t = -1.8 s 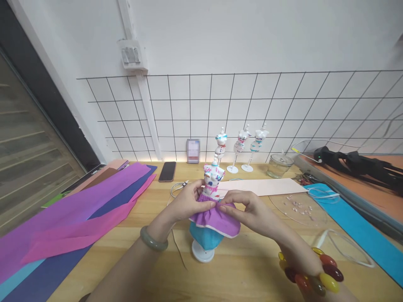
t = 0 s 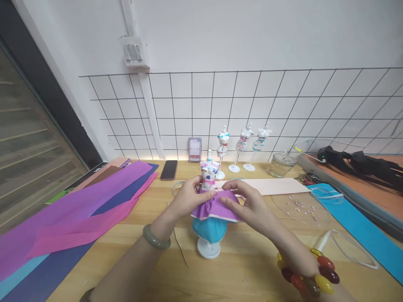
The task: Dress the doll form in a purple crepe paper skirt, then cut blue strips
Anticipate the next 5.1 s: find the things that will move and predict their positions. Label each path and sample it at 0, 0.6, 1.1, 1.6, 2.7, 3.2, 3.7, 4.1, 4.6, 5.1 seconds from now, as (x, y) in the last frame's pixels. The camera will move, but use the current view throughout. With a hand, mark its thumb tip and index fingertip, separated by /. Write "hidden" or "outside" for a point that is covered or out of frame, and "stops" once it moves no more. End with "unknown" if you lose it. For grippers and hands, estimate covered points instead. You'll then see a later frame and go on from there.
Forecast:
white doll form with blue underskirt: (208, 180) (200, 176) (211, 184) (213, 186) (215, 184) (215, 186) (218, 188) (219, 188) (214, 182) (202, 175)
purple crepe paper skirt with white trim: (215, 207) (205, 199) (212, 220) (215, 224) (218, 218) (219, 218) (219, 219) (219, 220) (216, 214) (207, 200)
left hand: (218, 192)/(214, 182) (210, 184)/(207, 178) (215, 203)/(219, 187) (218, 203)/(218, 192) (219, 204)/(220, 185) (219, 205)/(221, 187) (220, 208)/(224, 186) (219, 209)/(224, 187) (221, 197)/(219, 185) (210, 182)/(209, 181)
right hand: (223, 197)/(224, 193) (219, 215)/(210, 214) (225, 195)/(219, 188) (220, 209)/(230, 216) (224, 204)/(228, 213) (223, 206)/(222, 210) (221, 206)/(226, 209) (221, 205)/(228, 209) (222, 205)/(226, 201) (218, 214)/(209, 213)

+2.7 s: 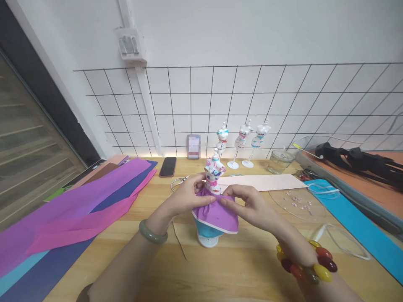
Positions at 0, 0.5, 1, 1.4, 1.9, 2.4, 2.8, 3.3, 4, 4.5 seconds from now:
white doll form with blue underskirt: (213, 180) (214, 183) (217, 184) (218, 184) (213, 178) (201, 172) (203, 171) (215, 180) stops
purple crepe paper skirt with white trim: (217, 213) (217, 213) (217, 214) (218, 215) (214, 209) (206, 196) (207, 202) (216, 219) (216, 219) (218, 215)
left hand: (218, 199)/(219, 181) (218, 201)/(220, 183) (219, 204)/(223, 182) (218, 205)/(223, 183) (219, 193)/(217, 181) (209, 179)/(208, 178) (210, 182)/(208, 167) (219, 196)/(219, 173) (216, 196)/(215, 169) (219, 194)/(220, 172)
right hand: (222, 199)/(227, 208) (221, 201)/(220, 205) (220, 202)/(225, 205) (220, 201)/(227, 205) (220, 201)/(225, 197) (217, 210)/(208, 209) (223, 202)/(218, 189) (223, 200)/(225, 202) (227, 212)/(237, 215) (221, 199)/(229, 208)

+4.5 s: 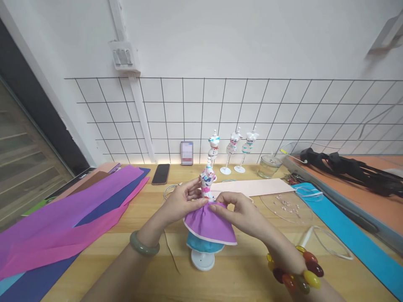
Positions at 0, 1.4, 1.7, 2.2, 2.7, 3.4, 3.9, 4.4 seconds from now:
purple crepe paper skirt with white trim: (209, 223) (213, 220) (212, 220) (213, 220) (212, 219) (211, 215) (208, 216) (215, 224)
right hand: (211, 206)/(220, 215) (214, 207)/(210, 210) (215, 205)/(214, 207) (214, 204)/(215, 205) (215, 204)/(215, 205) (216, 200)/(213, 199) (214, 206)/(219, 209) (212, 208)/(211, 213)

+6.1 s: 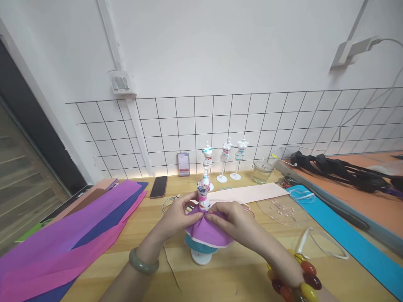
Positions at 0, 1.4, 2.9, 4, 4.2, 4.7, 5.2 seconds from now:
white doll form with blue underskirt: (203, 196) (206, 199) (208, 200) (191, 189) (190, 187) (199, 196) (200, 199)
purple crepe paper skirt with white trim: (208, 229) (214, 236) (216, 233) (193, 217) (192, 214) (202, 230) (205, 236)
left hand: (204, 214)/(207, 195) (207, 215)/(207, 191) (206, 218)/(208, 193) (197, 198)/(194, 189) (196, 196)/(192, 188) (200, 209)/(204, 192) (201, 212)/(205, 193)
right hand: (209, 214)/(209, 222) (212, 221)/(209, 225) (212, 214)/(218, 222) (206, 225)/(198, 223) (203, 228)/(198, 229) (210, 206)/(208, 205) (208, 219)/(215, 225)

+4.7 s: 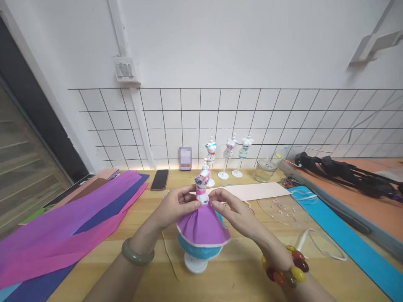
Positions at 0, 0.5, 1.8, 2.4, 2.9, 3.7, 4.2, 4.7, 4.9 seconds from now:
white doll form with blue underskirt: (201, 190) (202, 194) (205, 192) (206, 194) stops
purple crepe paper skirt with white trim: (203, 225) (206, 230) (210, 223) (212, 226) (211, 225) (214, 229) stops
left hand: (203, 204)/(207, 187) (203, 207)/(208, 188) (209, 210)/(211, 188) (210, 214)/(210, 189) stops
right hand: (213, 202)/(210, 200) (210, 215)/(216, 221) (212, 212)/(210, 213) (214, 213)/(208, 214) (212, 212)/(209, 214) (213, 215)/(208, 217) stops

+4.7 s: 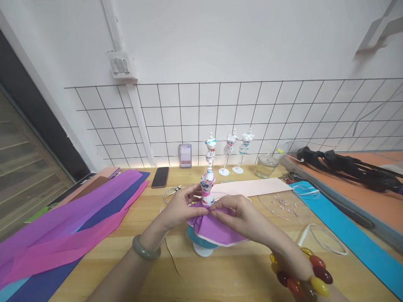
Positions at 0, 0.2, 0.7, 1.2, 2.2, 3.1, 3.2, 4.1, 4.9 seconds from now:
right hand: (214, 213)/(208, 217) (213, 212)/(209, 215) (212, 210)/(213, 211) (212, 210)/(214, 211) (213, 215)/(211, 219) (211, 210)/(215, 213) (211, 209)/(215, 213) (209, 214)/(215, 218) (211, 210)/(215, 218)

